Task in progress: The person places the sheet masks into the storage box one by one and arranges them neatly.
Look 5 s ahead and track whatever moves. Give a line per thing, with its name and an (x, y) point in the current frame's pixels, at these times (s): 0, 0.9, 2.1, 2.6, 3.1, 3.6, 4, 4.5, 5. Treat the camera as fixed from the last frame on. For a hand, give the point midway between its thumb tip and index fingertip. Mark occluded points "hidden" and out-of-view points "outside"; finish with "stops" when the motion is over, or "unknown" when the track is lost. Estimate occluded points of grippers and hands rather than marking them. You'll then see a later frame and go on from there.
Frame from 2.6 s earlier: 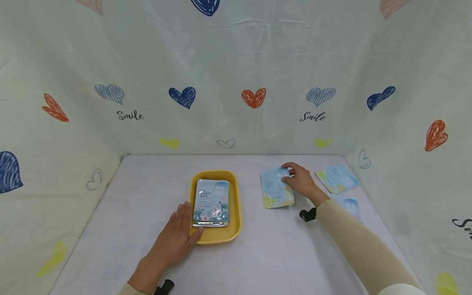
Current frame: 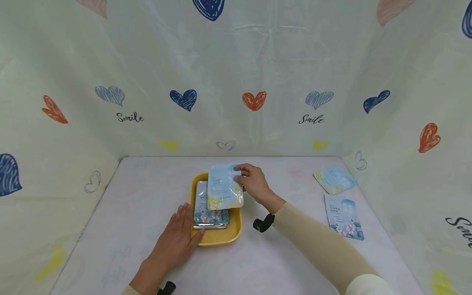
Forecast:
light blue and yellow sheet mask packet: (225, 187) (210, 198) (213, 201) stops
blue sheet mask packet with pink flowers: (344, 216) (344, 216) (344, 216) (344, 216) (344, 216) (343, 215) (332, 212) (298, 205) (270, 199)
right hand: (231, 175) (216, 186) (232, 176) (277, 170) (324, 193) (342, 218) (329, 217) (293, 210) (266, 202)

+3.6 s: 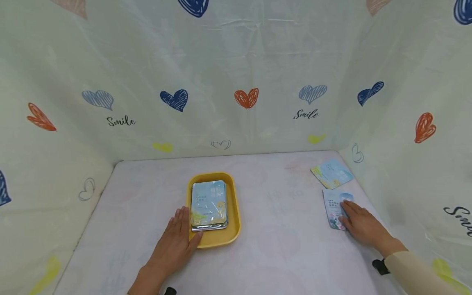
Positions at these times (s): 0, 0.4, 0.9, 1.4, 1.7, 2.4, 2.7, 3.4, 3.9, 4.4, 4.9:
blue sheet mask packet with pink flowers: (341, 210) (330, 208) (295, 202) (267, 197) (268, 198) (267, 197) (267, 195) (267, 193) (265, 193) (264, 186) (257, 179)
right hand: (341, 214) (328, 213) (291, 207) (263, 201) (270, 190) (268, 192) (268, 187) (271, 180) (271, 180) (271, 173) (265, 166)

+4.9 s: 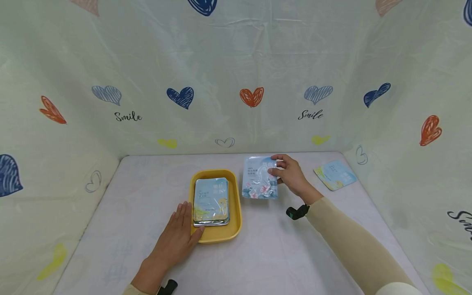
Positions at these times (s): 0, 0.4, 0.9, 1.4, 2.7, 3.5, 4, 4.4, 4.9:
blue sheet mask packet with pink flowers: (260, 178) (245, 179) (224, 189) (213, 195) (211, 199) stops
light blue and yellow sheet mask packet: (335, 175) (335, 175) (335, 175) (335, 175) (335, 175) (335, 175) (335, 175) (335, 175) (316, 174)
right hand: (268, 165) (253, 166) (229, 173) (218, 179) (227, 176) (281, 163) (310, 171) (313, 179) (296, 185)

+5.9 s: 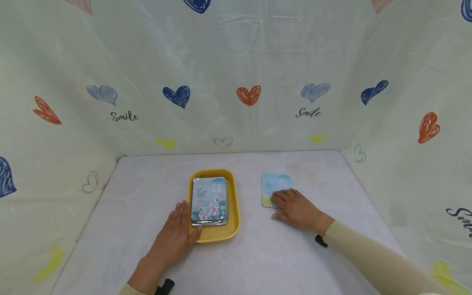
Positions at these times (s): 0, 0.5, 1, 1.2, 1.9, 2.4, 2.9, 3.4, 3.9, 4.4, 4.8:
light blue and yellow sheet mask packet: (277, 190) (277, 191) (274, 190) (273, 189) (270, 179) (268, 179) (263, 183) (255, 181) (235, 182) (215, 188) (208, 194)
right hand: (272, 207) (279, 184) (277, 185) (274, 183) (274, 168) (276, 170) (273, 173) (265, 169) (243, 169) (222, 176) (212, 180)

